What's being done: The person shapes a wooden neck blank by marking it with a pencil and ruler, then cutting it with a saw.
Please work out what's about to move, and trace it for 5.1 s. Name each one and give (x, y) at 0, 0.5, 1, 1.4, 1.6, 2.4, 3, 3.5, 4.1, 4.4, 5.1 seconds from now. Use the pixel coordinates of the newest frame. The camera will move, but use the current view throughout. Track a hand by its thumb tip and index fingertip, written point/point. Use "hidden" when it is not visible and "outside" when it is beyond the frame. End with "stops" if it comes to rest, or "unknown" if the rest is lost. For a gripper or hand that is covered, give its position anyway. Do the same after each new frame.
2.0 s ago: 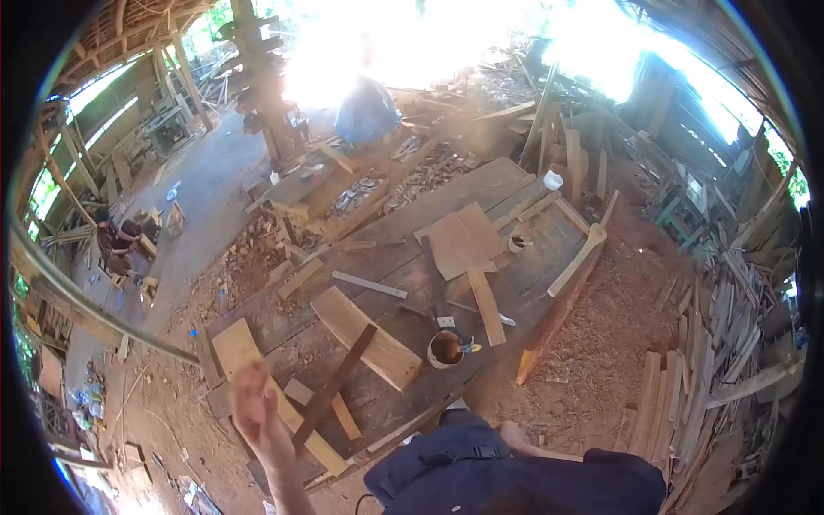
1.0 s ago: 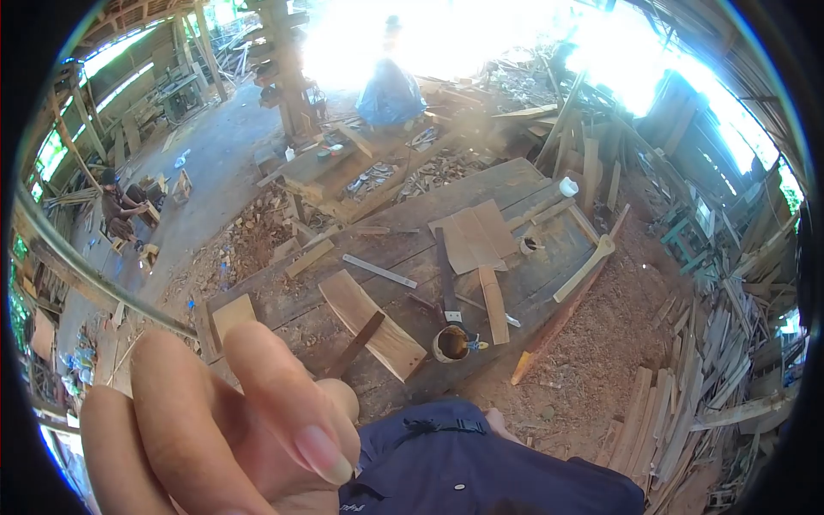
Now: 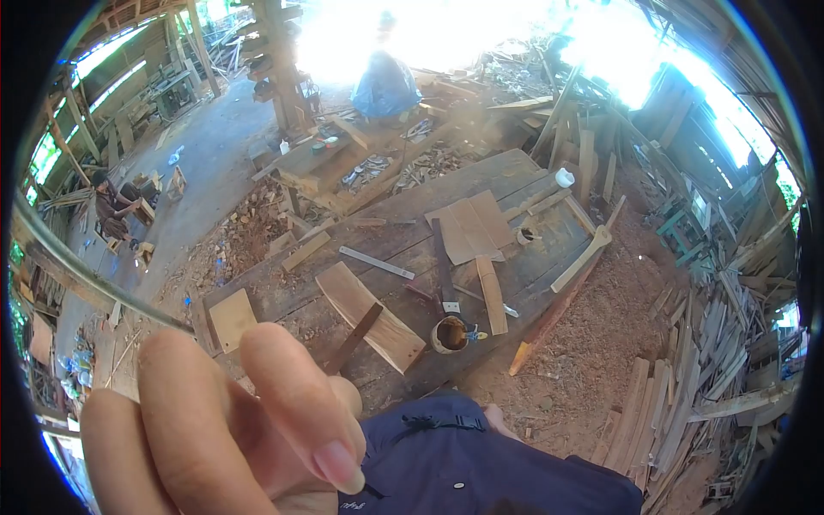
right hand: (470, 410)/(475, 411) (471, 410)/(477, 413) (471, 411)/(476, 413) (471, 410)/(477, 412) (471, 411)/(477, 413) (472, 410)/(477, 412) (474, 411)/(479, 414) (480, 402)/(479, 409) (452, 400)/(458, 398) (455, 396)/(460, 394) (505, 383)/(517, 371)

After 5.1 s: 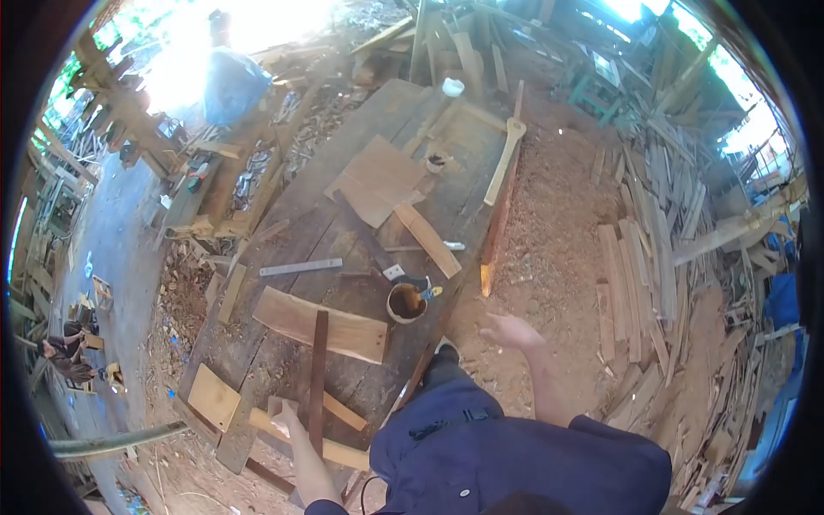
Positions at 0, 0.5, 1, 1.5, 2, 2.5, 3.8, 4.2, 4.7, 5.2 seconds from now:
small flat sanding block: (283, 406) (308, 370) (368, 378) stops
long dark wood strip: (318, 386) (318, 386) (318, 386) (326, 397) (277, 397) (291, 425) (270, 430) stops
short orange-brown wood slat: (342, 411) (342, 411) (342, 411) (342, 411) (342, 411) (342, 411) (334, 405) (315, 395) (325, 384) (338, 384)
left hand: (286, 399)/(282, 413) (322, 375)/(294, 367) (367, 387)/(353, 375) (323, 410)/(307, 405) (281, 416)/(270, 422) (283, 423)/(265, 436) (341, 403)/(323, 408) (317, 393)/(320, 389) (326, 379)/(333, 383) (351, 379)/(348, 384)
right hand: (483, 333)/(489, 312) (457, 338)/(464, 319) (470, 343)/(475, 324) (437, 335)/(439, 317) (430, 325)/(430, 303) (423, 331)/(425, 309) (422, 354)/(427, 350) (426, 310)/(435, 313) (366, 384)/(372, 380) (418, 352)/(422, 345)

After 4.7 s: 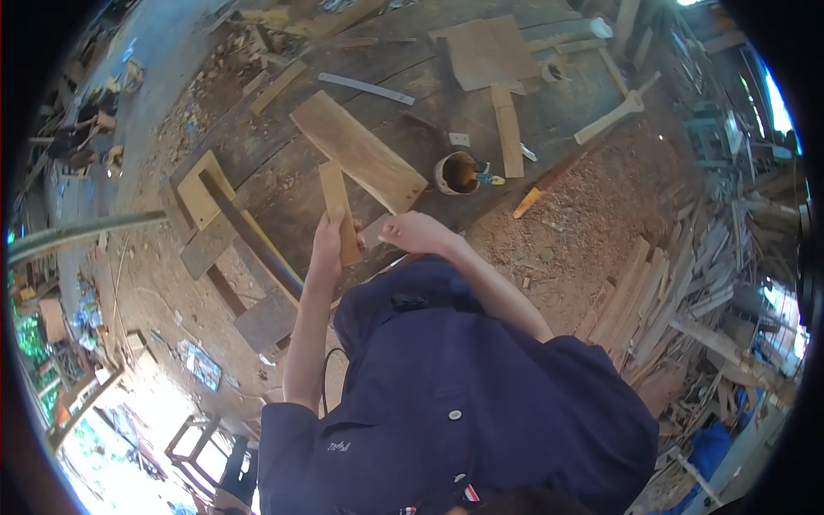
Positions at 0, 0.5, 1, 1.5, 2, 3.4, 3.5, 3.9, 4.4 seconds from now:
short orange-brown wood slat: (339, 212) (354, 218) (403, 203) (431, 180) (436, 186) (279, 106) (277, 91) (278, 85) (353, 132)
short tan wood slat: (278, 86) (278, 86) (278, 86) (278, 86) (278, 86) (278, 86) (278, 86) (285, 77) (359, 128)
left hand: (346, 207)/(350, 215) (371, 219)/(364, 224) (424, 201)/(413, 207) (424, 177)/(459, 168) (421, 194)/(458, 173) (281, 126)/(264, 116) (270, 108)/(258, 97) (271, 101)/(260, 90) (339, 146)/(333, 124)
right hand: (384, 233)/(391, 231) (454, 228)/(459, 224) (517, 213)/(523, 219) (536, 172)/(542, 178) (485, 158)/(485, 153) (447, 136)/(470, 135) (448, 139)/(469, 135) (447, 136)/(471, 134) (383, 95)/(391, 91)

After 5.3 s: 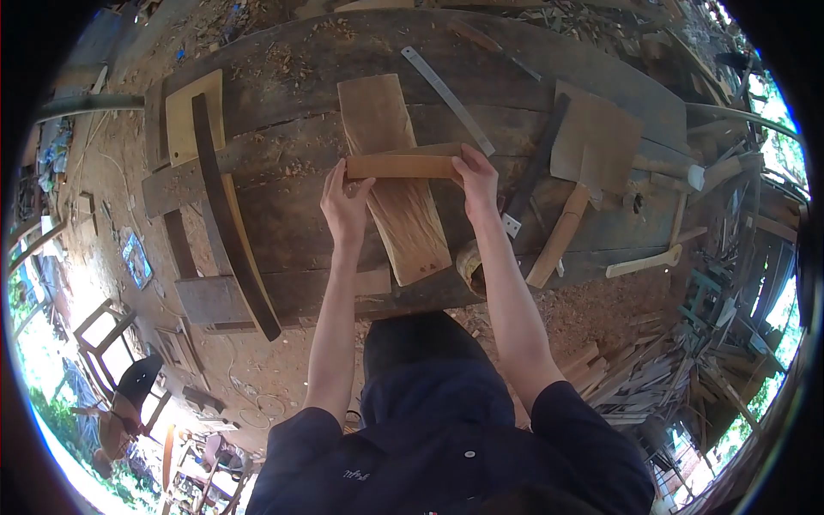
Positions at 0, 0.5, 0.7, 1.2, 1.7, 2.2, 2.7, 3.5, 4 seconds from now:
short orange-brown wood slat: (404, 167) (401, 166) (400, 164) (399, 162) (403, 160) (404, 161) (402, 167) (424, 166) (405, 174)
left hand: (372, 179)/(345, 157) (360, 174)/(345, 169) (360, 174)/(345, 170) (360, 171)/(345, 164) (360, 171)/(342, 168) (358, 169)/(346, 163) (361, 178)/(344, 176) (404, 159)/(417, 129) (443, 154)/(428, 146)
right hand: (454, 157)/(460, 146) (452, 155)/(461, 155) (452, 156)/(458, 152) (452, 156)/(458, 150) (453, 153)/(457, 147) (451, 152)/(454, 148) (451, 159)/(456, 152) (451, 162)/(453, 162) (448, 164)/(461, 160)

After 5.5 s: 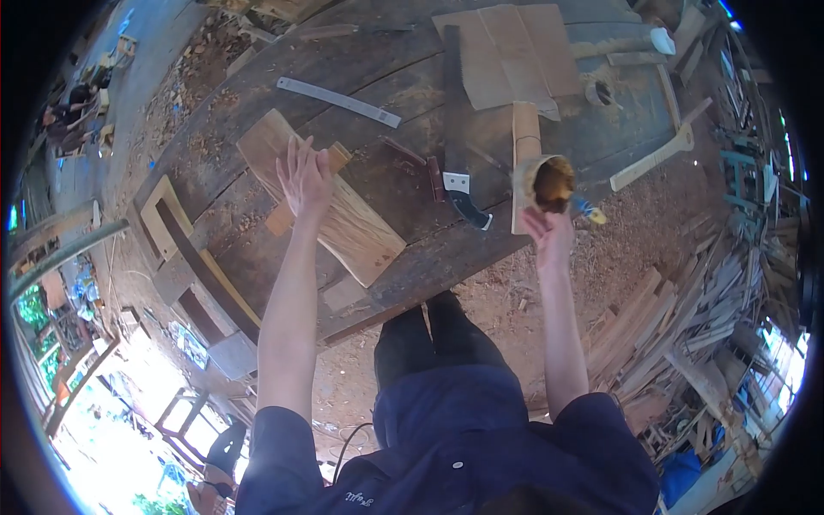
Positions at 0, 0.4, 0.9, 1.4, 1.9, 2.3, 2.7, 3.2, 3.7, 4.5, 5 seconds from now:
short orange-brown wood slat: (308, 188) (306, 190) (299, 193) (291, 196) (293, 212) (334, 207) stops
wide wooden plank: (326, 203) (326, 203) (326, 203) (325, 198) (368, 236) (381, 256) stops
glue can with brush: (546, 183) (573, 153) stops
right hand: (549, 214)/(547, 205) (573, 173)/(565, 166) (501, 192)/(501, 190) (340, 261)/(369, 202) (346, 320)/(391, 287) (382, 209)/(395, 186) (369, 167)/(369, 154) (372, 175)/(383, 163) (376, 175)/(387, 165) (379, 176)/(393, 169) (373, 174)/(385, 170)

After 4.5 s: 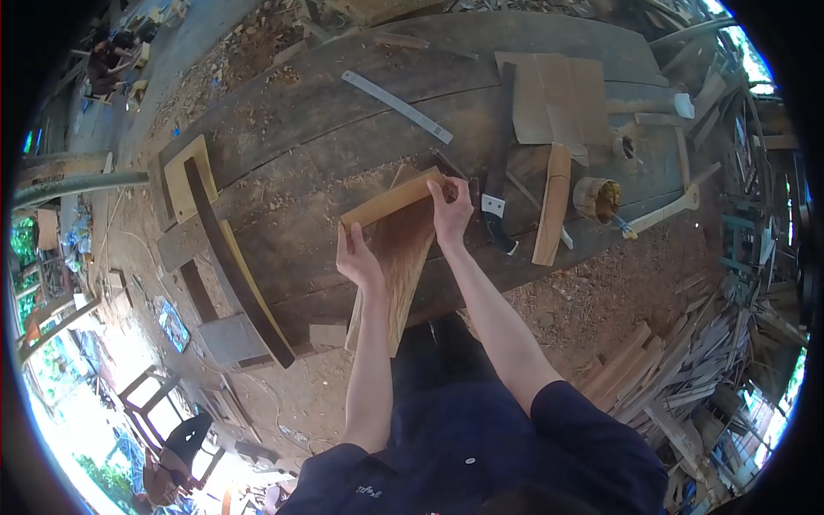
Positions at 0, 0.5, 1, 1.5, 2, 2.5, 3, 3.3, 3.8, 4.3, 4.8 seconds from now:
short orange-brown wood slat: (391, 200) (386, 201) (386, 201) (390, 198) (406, 191) (414, 210) (430, 232) (434, 225) (426, 233) stops
left hand: (354, 223)/(341, 225) (353, 227)/(343, 223) (353, 227)/(341, 223) (355, 226)/(346, 223) (397, 188)/(369, 167) (438, 192)/(413, 173) (456, 209)/(431, 189) (461, 201)/(437, 193) (450, 198)/(431, 205) (452, 199)/(429, 208) (449, 199)/(427, 211)
right hand: (433, 181)/(445, 179) (428, 179)/(437, 178) (429, 176)/(436, 175) (431, 178)/(440, 176) (432, 179)/(443, 172) (449, 195)/(456, 192) (461, 208)/(464, 204) (462, 200)/(464, 197) (453, 201)/(455, 197) (496, 208)/(517, 205) (512, 216)/(527, 213)

